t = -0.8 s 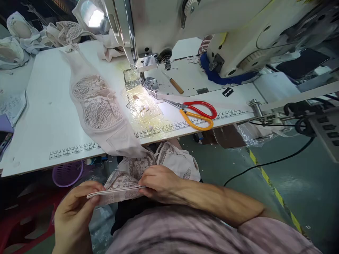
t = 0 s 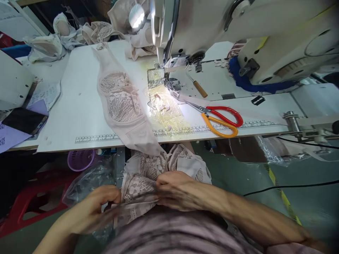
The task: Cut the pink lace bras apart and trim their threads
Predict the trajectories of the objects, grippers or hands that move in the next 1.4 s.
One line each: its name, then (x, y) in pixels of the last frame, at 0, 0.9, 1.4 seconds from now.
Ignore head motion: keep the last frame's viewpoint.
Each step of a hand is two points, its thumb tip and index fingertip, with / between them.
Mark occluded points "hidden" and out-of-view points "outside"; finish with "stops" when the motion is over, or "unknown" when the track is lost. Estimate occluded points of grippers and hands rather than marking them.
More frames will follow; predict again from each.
pink lace bra: (138, 196) (142, 203) (144, 194)
left hand: (123, 203)/(111, 213) (117, 226)/(119, 238) (115, 206)/(123, 207)
right hand: (156, 203)/(158, 198) (168, 219)/(171, 215) (165, 208)/(163, 202)

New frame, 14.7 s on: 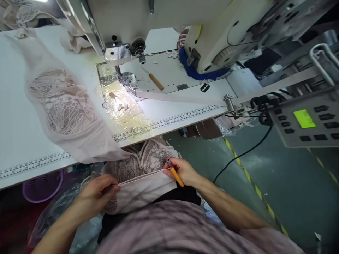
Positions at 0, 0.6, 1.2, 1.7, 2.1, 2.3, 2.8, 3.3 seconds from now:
scissors with red and orange handles: (173, 170) (172, 159) (176, 165) (179, 164) (167, 176) stops
pink lace bra: (135, 193) (132, 184) (126, 178) (155, 181) (152, 181) (154, 179) (150, 179) (154, 179)
left hand: (118, 184)/(118, 191) (119, 170)/(116, 175) (162, 168)/(163, 175) (157, 172)/(158, 179) (148, 169)/(147, 177) (152, 166)/(148, 174) (145, 166)/(144, 174) (156, 165)/(148, 174)
right hand: (161, 173)/(168, 171) (161, 166)/(166, 160) (163, 172)/(171, 165) (166, 179)/(178, 164) (173, 186)/(174, 178) (176, 187)/(175, 178) (177, 185)/(174, 179) (166, 187)/(175, 181)

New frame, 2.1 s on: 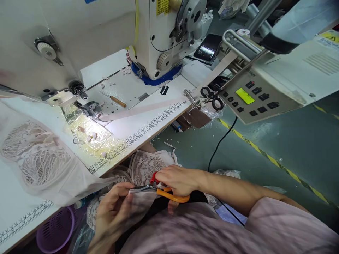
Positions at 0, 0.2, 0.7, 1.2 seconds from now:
right hand: (168, 196)/(164, 188) (171, 196)/(165, 188) (171, 194)/(165, 189) (160, 200)/(167, 191)

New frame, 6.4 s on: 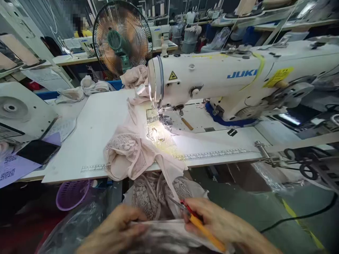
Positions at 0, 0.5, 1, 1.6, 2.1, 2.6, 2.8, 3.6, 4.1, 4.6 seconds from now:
scissors with red and orange handles: (193, 217) (180, 197) (182, 189) (176, 191) (174, 188) (173, 191) (172, 192) (188, 219) (182, 215) (182, 215)
pink lace bra: (162, 233) (156, 214) (169, 211) (173, 218) (173, 216) (172, 217) (172, 217) (156, 206) (160, 209) (159, 211)
left hand: (146, 225)/(144, 231) (138, 204)/(132, 215) (160, 203)/(163, 198) (178, 201)/(179, 197) (184, 196)/(176, 192) (187, 198)/(178, 190) (185, 199)/(178, 200) (163, 185)/(157, 188) (169, 190)/(162, 196) (168, 192)/(161, 198)
right hand: (186, 226)/(196, 217) (189, 207)/(190, 200) (192, 198)/(194, 195) (185, 201)/(193, 196) (184, 199)/(190, 195) unknown

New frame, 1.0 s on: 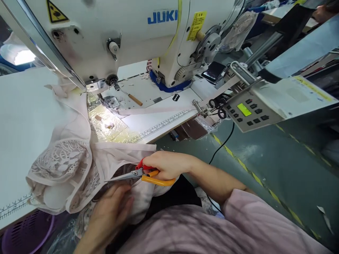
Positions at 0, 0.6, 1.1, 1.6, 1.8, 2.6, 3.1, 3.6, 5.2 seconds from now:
scissors with red and orange handles: (142, 174) (135, 180) (133, 179) (132, 181) (132, 183) (157, 193) (150, 193) (150, 194) (163, 181)
pink lace bra: (135, 201) (140, 205) (138, 205) (138, 206) (137, 207) (119, 206) (124, 207) (124, 208) (140, 198)
left hand: (127, 197)/(131, 189) (142, 187)/(143, 181) (144, 181)/(140, 178) (147, 180)/(141, 174) (145, 182)/(142, 184) (122, 181)/(119, 186) (130, 182)/(126, 190) (130, 184)/(126, 192) (130, 202)/(135, 205)
right hand: (153, 177)/(153, 174) (147, 183)/(151, 176) (145, 183)/(148, 177) unknown

